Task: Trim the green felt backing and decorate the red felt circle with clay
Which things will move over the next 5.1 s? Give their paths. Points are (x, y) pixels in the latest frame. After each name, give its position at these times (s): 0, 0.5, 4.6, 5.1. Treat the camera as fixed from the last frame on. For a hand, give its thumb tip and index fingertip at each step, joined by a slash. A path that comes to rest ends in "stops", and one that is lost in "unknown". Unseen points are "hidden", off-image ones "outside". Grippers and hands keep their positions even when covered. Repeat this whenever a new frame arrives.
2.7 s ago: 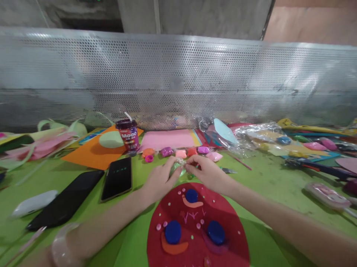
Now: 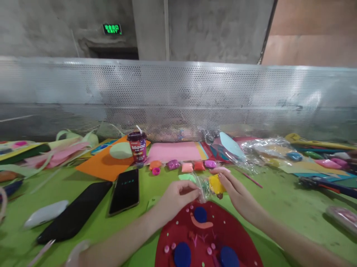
yellow clay packet: (215, 184) (210, 192) hidden hidden
left hand: (201, 191)/(200, 196) (208, 199)/(203, 201) (184, 180)/(185, 191) (179, 176)/(180, 186)
right hand: (220, 174)/(211, 174) (213, 187)/(210, 181) unknown

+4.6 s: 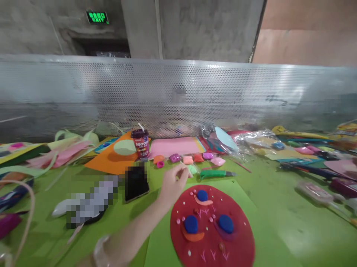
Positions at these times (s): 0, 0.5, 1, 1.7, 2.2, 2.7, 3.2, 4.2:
left hand: (188, 171)/(189, 180) (183, 169)/(184, 177) (191, 172)/(189, 169) (200, 180)/(198, 175) (203, 181)/(201, 174) (201, 176)/(199, 169) stops

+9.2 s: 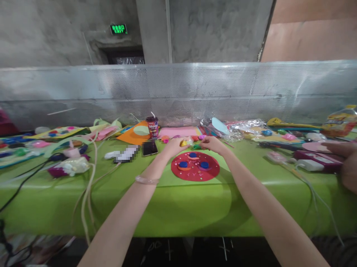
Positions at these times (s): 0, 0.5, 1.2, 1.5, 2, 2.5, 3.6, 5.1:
yellow clay packet: (185, 143) (184, 143) (174, 145) hidden hidden hidden hidden hidden
right hand: (198, 144)/(199, 145) (201, 150)/(202, 150) (199, 148)/(199, 148) (195, 143)/(195, 142) (189, 143)/(188, 139) (190, 143)/(190, 141) (191, 141)/(192, 140) (202, 154)/(202, 154)

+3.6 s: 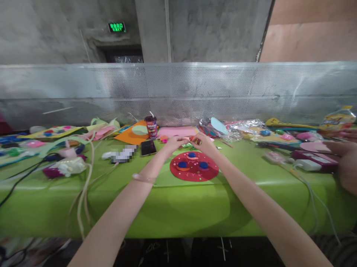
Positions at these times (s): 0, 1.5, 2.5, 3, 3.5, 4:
right hand: (190, 141)/(191, 140) (201, 154)/(201, 154) (201, 153)/(202, 152) (201, 152)/(203, 152) (201, 151)/(203, 151) (194, 144)/(194, 140)

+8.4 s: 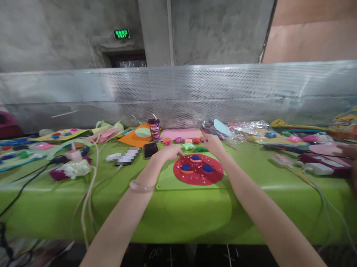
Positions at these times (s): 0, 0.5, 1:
left hand: (183, 150)/(184, 149) (183, 163)/(182, 159) unknown
right hand: (200, 141)/(200, 137) (201, 140)/(202, 137) (200, 151)/(201, 150)

